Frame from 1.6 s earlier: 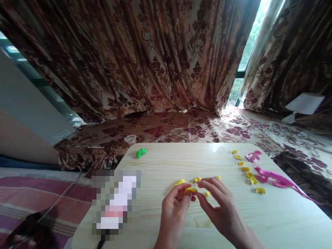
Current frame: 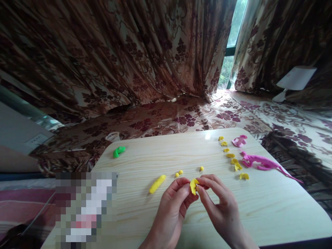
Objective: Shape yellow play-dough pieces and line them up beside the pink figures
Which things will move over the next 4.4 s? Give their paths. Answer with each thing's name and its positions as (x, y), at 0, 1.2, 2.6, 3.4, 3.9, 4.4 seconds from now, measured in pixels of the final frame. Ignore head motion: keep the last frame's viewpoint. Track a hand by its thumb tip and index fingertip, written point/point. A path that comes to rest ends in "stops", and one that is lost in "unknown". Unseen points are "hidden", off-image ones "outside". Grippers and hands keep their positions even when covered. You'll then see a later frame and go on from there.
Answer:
yellow play-dough petal: (194, 186) (189, 188) (207, 191) (246, 191) (252, 185) (252, 183)
left hand: (188, 184)/(191, 182) (186, 190)/(188, 185) (207, 192)/(208, 184) (245, 191)/(250, 189) (250, 188)/(253, 186) (247, 184)/(252, 187)
right hand: (201, 189)/(197, 181) (197, 197)/(195, 188) (211, 197)/(213, 198) (249, 194)/(244, 194) (259, 186)/(256, 190) (257, 186)/(256, 188)

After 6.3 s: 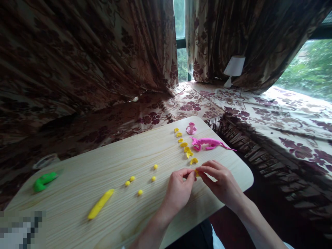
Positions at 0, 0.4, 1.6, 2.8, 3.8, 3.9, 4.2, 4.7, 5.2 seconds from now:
small yellow play-dough piece: (140, 192) (140, 192) (140, 192) (140, 192) (139, 198) (139, 198) (129, 225) (132, 221) (135, 221)
left hand: (195, 171)/(200, 171) (195, 173)/(199, 171) (194, 171)/(196, 174) (194, 173)/(195, 171) (86, 221)/(93, 214) (83, 229)/(90, 222) outside/(87, 246) outside outside/(86, 248)
right hand: (202, 174)/(197, 172) (202, 172)/(198, 169) (204, 173)/(196, 170) (209, 168)/(203, 165) (135, 200)/(134, 205) (133, 204)/(132, 208) (122, 232)/(120, 239) (122, 233)/(134, 231) (124, 229)/(138, 227)

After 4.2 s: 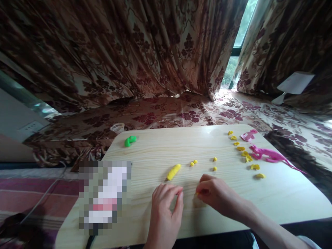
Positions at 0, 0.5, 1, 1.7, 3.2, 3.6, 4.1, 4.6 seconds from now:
small yellow play-dough piece: (198, 194) (198, 192) (198, 192) (198, 193) (180, 182) (175, 182) (177, 184) (178, 186)
yellow play-dough roll: (174, 172) (174, 172) (174, 172) (174, 172) (174, 172) (174, 172) (175, 179) (176, 176)
left hand: (181, 195)/(184, 192) (179, 200)/(183, 196) (176, 198)/(180, 194) (200, 195)/(203, 197) (182, 185)/(183, 184) (175, 182)/(180, 181) (177, 192)/(183, 189) (175, 187)/(180, 186)
right hand: (202, 195)/(200, 199) (199, 196)/(209, 198) (198, 194)/(211, 197) (202, 194)/(208, 205) (197, 176)/(190, 173) (181, 172)/(177, 172) (188, 176)/(183, 179) (209, 163)/(205, 163)

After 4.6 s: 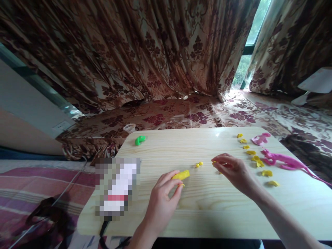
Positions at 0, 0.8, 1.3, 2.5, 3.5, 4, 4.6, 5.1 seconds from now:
small yellow play-dough piece: (183, 185) (203, 186) (202, 185) (202, 185) (204, 185) (204, 187) (202, 186) (204, 190)
left hand: (180, 186)/(185, 186) (200, 182)/(199, 182) (200, 184)/(201, 182) (201, 182)/(199, 179) (203, 184)/(204, 184) (204, 193)/(206, 184) (204, 190)/(207, 182) (205, 193)/(202, 181)
right hand: (214, 165)/(211, 165) (208, 190)/(205, 185) (208, 189)/(202, 186) (213, 194)/(205, 185) (211, 194)/(203, 190) (209, 190)/(205, 186) (210, 189)/(206, 188) (211, 193)/(206, 190)

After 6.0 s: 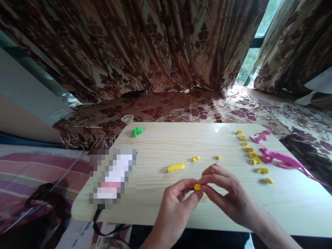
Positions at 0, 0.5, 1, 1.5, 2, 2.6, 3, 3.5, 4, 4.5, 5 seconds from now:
small yellow play-dough piece: (198, 187) (198, 193) (197, 197) (197, 205) (194, 198) (192, 185) (191, 186) (194, 182) (192, 179) (193, 179) (196, 179)
left hand: (202, 191)/(203, 182) (203, 196)/(206, 193) (201, 200)/(203, 196) (203, 209)/(206, 206) (202, 204)/(203, 200) (196, 187)/(195, 180) (199, 187)/(196, 181) (201, 184)/(198, 177) (198, 180)/(195, 175) (200, 180)/(196, 176) (201, 182)/(200, 175)
right hand: (204, 188)/(198, 188) (203, 195)/(195, 192) (203, 198)/(195, 200) (202, 205)/(195, 214) (202, 199)/(195, 201) (200, 190)/(193, 182) (202, 189)/(194, 185) (204, 187)/(200, 181) (204, 183)/(200, 175) (202, 181)/(201, 182) (206, 185)/(197, 178)

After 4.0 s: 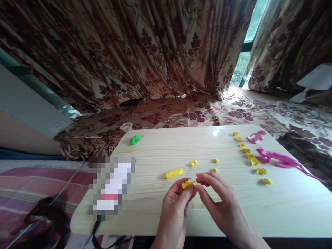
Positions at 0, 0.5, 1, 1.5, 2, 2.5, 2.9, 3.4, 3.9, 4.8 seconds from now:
small yellow play-dough piece: (188, 184) (189, 184) (192, 184) (191, 186) (193, 194) (193, 196) (193, 188) (210, 190) (214, 189) (228, 186)
left hand: (194, 185)/(191, 180) (196, 185)/(193, 181) (197, 187)/(196, 180) (194, 190)/(195, 178) (195, 195)/(197, 183) (195, 195)/(200, 185) (196, 190)/(195, 183) (207, 186)/(210, 183) (216, 193)/(217, 184) (231, 188)/(229, 181)
right hand: (200, 188)/(195, 180) (198, 186)/(197, 188) (202, 190)/(192, 184) (197, 189)/(190, 186) (196, 192)/(189, 195) (198, 195)/(192, 198) (202, 190)/(195, 178) (218, 193)/(212, 186) (224, 197)/(215, 189) (239, 193)/(236, 187)

